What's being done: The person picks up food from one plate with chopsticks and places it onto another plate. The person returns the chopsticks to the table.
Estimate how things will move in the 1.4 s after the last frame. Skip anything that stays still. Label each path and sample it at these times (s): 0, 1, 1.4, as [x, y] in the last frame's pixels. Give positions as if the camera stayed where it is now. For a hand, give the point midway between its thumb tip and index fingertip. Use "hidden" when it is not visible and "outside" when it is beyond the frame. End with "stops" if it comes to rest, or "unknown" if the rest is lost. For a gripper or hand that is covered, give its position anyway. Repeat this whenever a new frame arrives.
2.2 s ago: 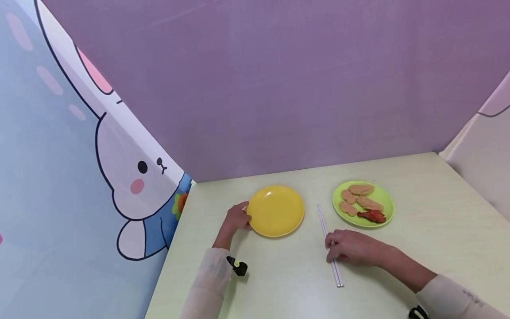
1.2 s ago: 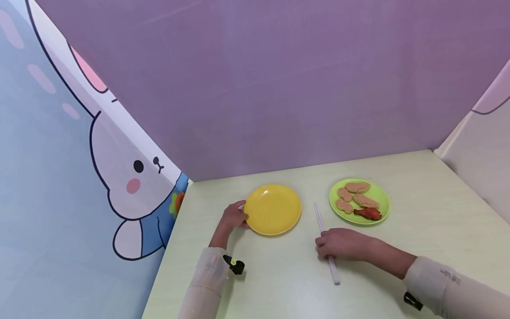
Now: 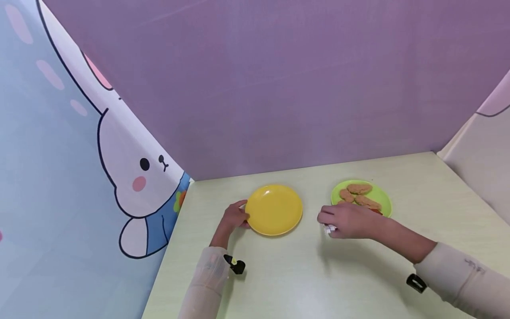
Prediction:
pair of white chopsticks: [328, 228] [325, 217] [329, 217]

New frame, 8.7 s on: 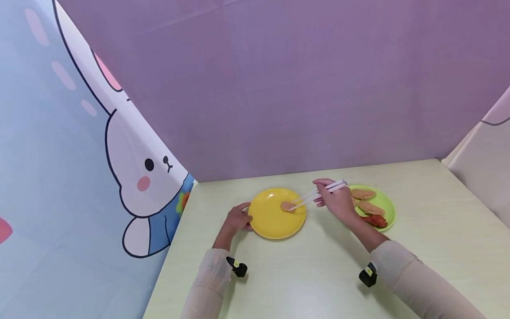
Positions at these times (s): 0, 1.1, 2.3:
pair of white chopsticks: [317, 195] [344, 188] [380, 189]
right hand: [313, 184] [341, 177] [379, 177]

